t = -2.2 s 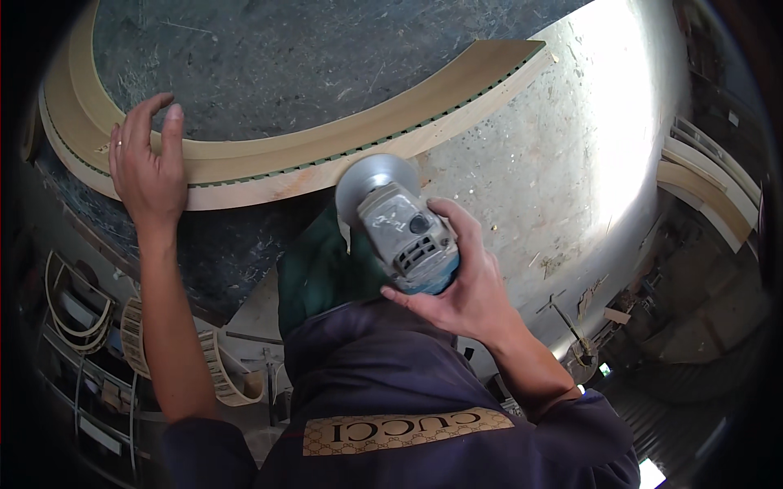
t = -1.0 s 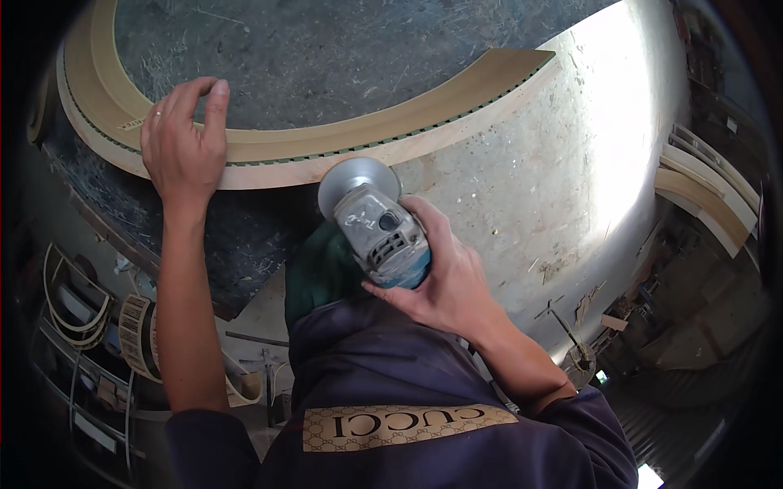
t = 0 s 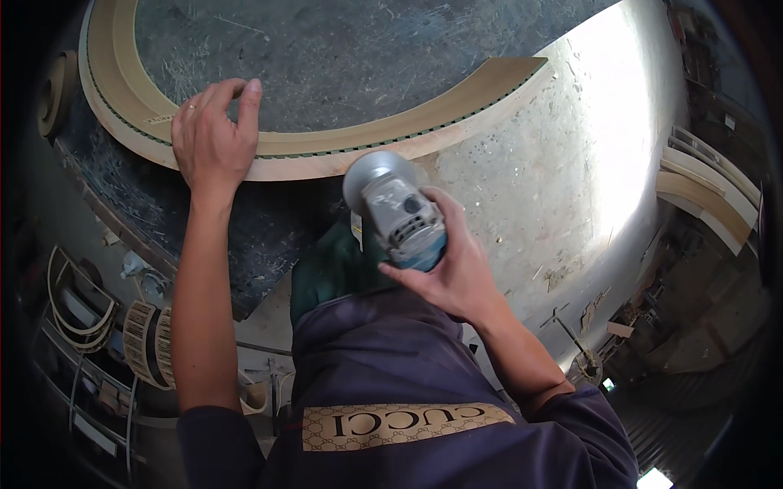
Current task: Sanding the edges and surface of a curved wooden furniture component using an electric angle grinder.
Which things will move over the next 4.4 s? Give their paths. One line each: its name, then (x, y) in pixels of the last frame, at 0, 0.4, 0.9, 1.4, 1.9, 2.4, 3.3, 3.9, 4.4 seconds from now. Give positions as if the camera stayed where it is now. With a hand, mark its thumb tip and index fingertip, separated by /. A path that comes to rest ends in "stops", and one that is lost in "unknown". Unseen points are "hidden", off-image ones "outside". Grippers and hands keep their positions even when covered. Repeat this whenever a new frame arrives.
angle grinder: (399, 214) (450, 199) (419, 208) (425, 200) (488, 179) (546, 155) (570, 122) (540, 133) (564, 118)
curved wooden furniture component: (165, 137) (164, 137) (162, 137) (161, 138) (161, 134) (156, 133) (156, 124) stops
left hand: (255, 85)/(242, 87) (251, 87)/(237, 88) (253, 85)/(239, 89) (250, 88)/(238, 90) (246, 89)/(234, 94) (245, 92)/(230, 95) (229, 100)/(217, 107) stops
right hand: (388, 269)/(427, 189) (428, 246)/(473, 177) (403, 260)/(445, 183) (410, 249)/(450, 176) (469, 218)/(508, 159) (524, 172)/(557, 134) (556, 141)/(573, 103) (537, 173)/(550, 116) (556, 147)/(570, 102)

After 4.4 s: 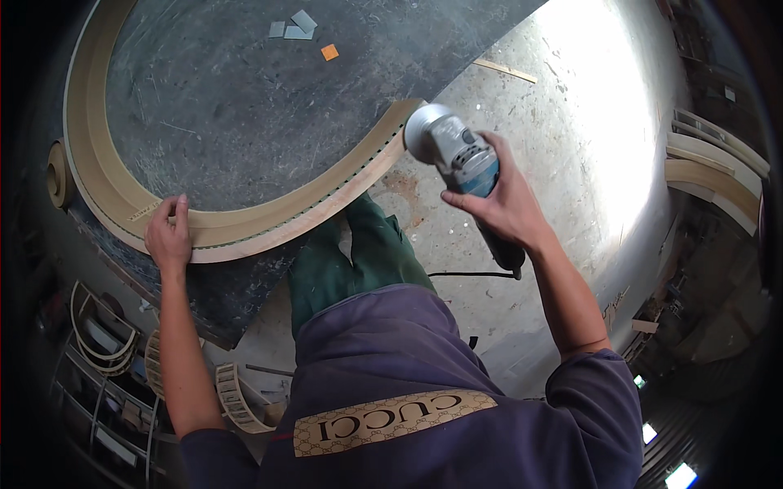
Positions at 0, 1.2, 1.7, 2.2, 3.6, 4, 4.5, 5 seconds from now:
angle grinder: (462, 159) (401, 213) (435, 194) (455, 170) (397, 226) (341, 256) (356, 248) (295, 273)
left hand: (182, 198)/(178, 197) (184, 196)/(180, 200) (185, 194)/(180, 197) (184, 196)/(180, 202) (190, 189)/(185, 195) stops
right hand: (446, 198)/(476, 135) (400, 260)/(418, 189) (418, 236)/(453, 168) (438, 212)/(468, 149) (376, 262)/(417, 202) (334, 295)/(365, 232) (338, 286)/(376, 224) (301, 311)/(320, 249)

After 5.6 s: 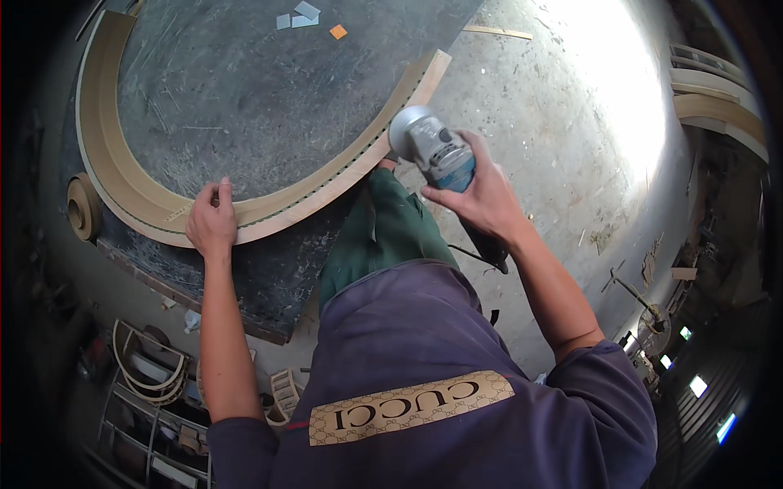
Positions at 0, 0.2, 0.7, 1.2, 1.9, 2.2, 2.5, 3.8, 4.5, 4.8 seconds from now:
angle grinder: (438, 153) (403, 189) (481, 94) (452, 120) (529, 165) (541, 204) (551, 223) (535, 241) (535, 259) (540, 214)
curved wooden furniture component: (174, 221) (171, 222) (171, 222) (171, 224) (171, 217) (171, 217) (171, 217) (185, 212) (180, 273) (124, 207)
left hand: (226, 180)/(223, 191) (223, 183)/(217, 193) (221, 189)/(217, 200) (220, 190)/(216, 201) (289, 171)/(274, 147) (410, 174)/(385, 128) (408, 181)/(375, 136) (350, 174)/(326, 137) (328, 201)/(289, 172) (100, 407)/(79, 369)
right hand: (430, 188)/(459, 131) (410, 233)/(417, 163) (475, 127)/(489, 73) (459, 164)/(462, 99) (514, 169)/(543, 149) (528, 206)/(551, 193) (537, 225)/(563, 213) (528, 239)/(554, 231) (544, 250)/(549, 245) (547, 202)/(555, 194)

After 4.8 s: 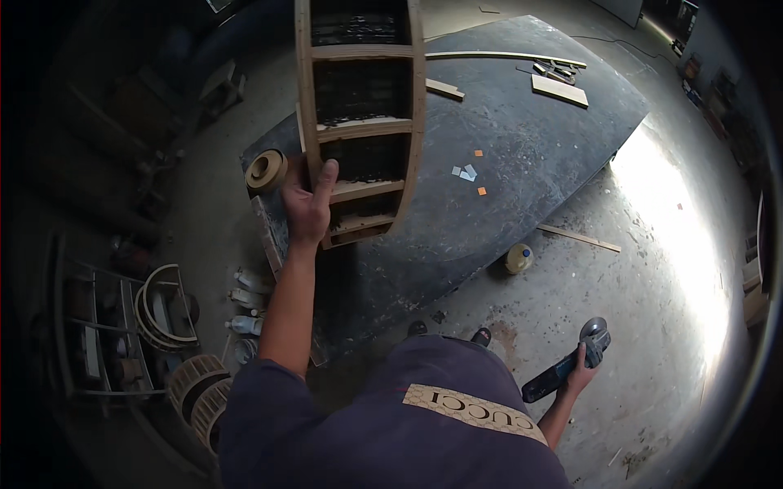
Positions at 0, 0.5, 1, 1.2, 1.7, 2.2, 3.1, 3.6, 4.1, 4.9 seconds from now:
angle grinder: (575, 358) (576, 329) (579, 322) (575, 321) (566, 319) (564, 324) (551, 304) (552, 313) (545, 313) (501, 227)
curved wooden furniture component: (363, 171) (363, 225) (404, 267) (424, 277) (468, 269) (461, 263) (456, 200) (415, 213) (415, 202) (442, 150)
left hand: (331, 163)/(328, 156) (250, 235)/(233, 224) (291, 312)/(255, 298) (259, 354)/(209, 331) (412, 325)/(363, 298) (348, 323)/(315, 307) (318, 376)/(302, 370) (336, 362)/(335, 365) (358, 329)/(353, 321) (337, 402)/(327, 402)
right hand: (582, 344)/(592, 346) (576, 316)/(587, 315) (576, 311)/(586, 309) (573, 308)/(582, 306) (562, 309)/(571, 305) (560, 313)/(570, 309) (546, 295)/(558, 288) (546, 301)/(557, 296) (548, 300)/(553, 297) (521, 221)/(492, 222)

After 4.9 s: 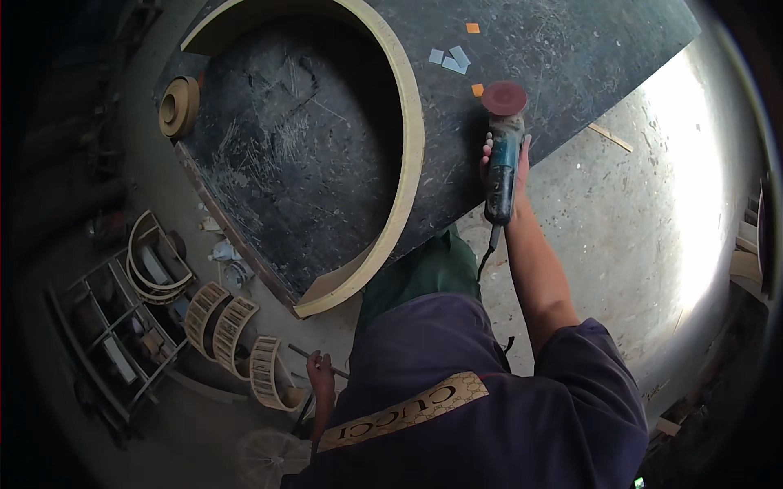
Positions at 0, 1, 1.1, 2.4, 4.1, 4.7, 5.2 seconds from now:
angle grinder: (503, 153) (521, 94) (519, 93) (493, 108) stops
strip of yellowish masking tape: (389, 238) (389, 238) (389, 238) (358, 274) hidden (307, 172) (338, 229)
left hand: (327, 354)/(318, 350) (319, 337)/(304, 332) (316, 337)/(302, 332) (318, 291)/(319, 289) (274, 266)/(226, 247) (281, 267)/(276, 252) (262, 290)/(251, 272)
right hand: (531, 137)/(489, 134) (508, 117)/(528, 97) (508, 115)/(529, 96) (333, 290)/(327, 263) unknown

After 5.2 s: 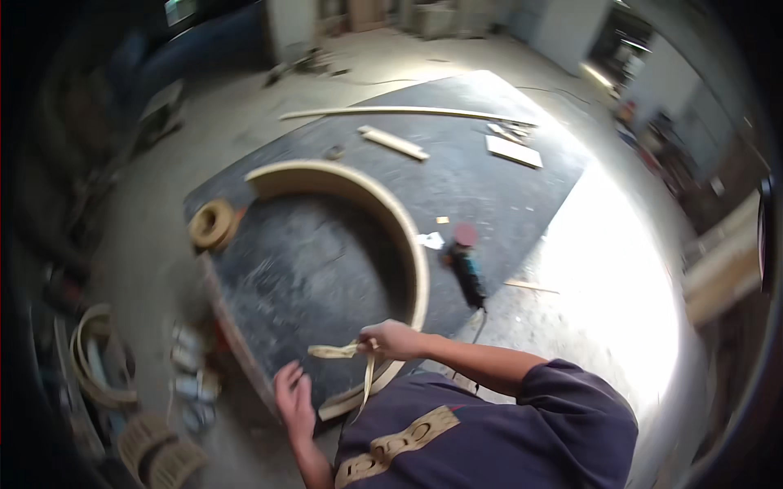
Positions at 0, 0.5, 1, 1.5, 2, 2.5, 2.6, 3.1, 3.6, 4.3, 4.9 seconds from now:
strip of yellowish masking tape: (358, 351) (424, 354) hidden hidden hidden hidden hidden hidden hidden hidden hidden
strip of yellowish masking tape: hidden hidden (314, 167) (314, 167) (254, 175) (255, 175) (257, 173) (256, 172) (313, 153) (411, 163) (477, 214)
left hand: (306, 377)/(295, 363) (306, 349)/(305, 346) (291, 319)/(271, 313) (299, 315)/(274, 316) (301, 311)/(278, 312) (301, 313)/(280, 314) (301, 313)/(280, 314) (302, 313)/(279, 313) (299, 314)/(276, 313) (293, 315)/(272, 314) (291, 311)/(268, 311)
right hand: (364, 350)/(361, 342) (403, 335)/(401, 328) (354, 131)/(357, 128) (270, 179)/(270, 177) (256, 175)/(257, 175) (256, 172)/(256, 171) (259, 170)/(260, 167) (260, 165)/(266, 164) (320, 130)/(323, 137) (429, 129)/(424, 135) (530, 187)/(519, 180)

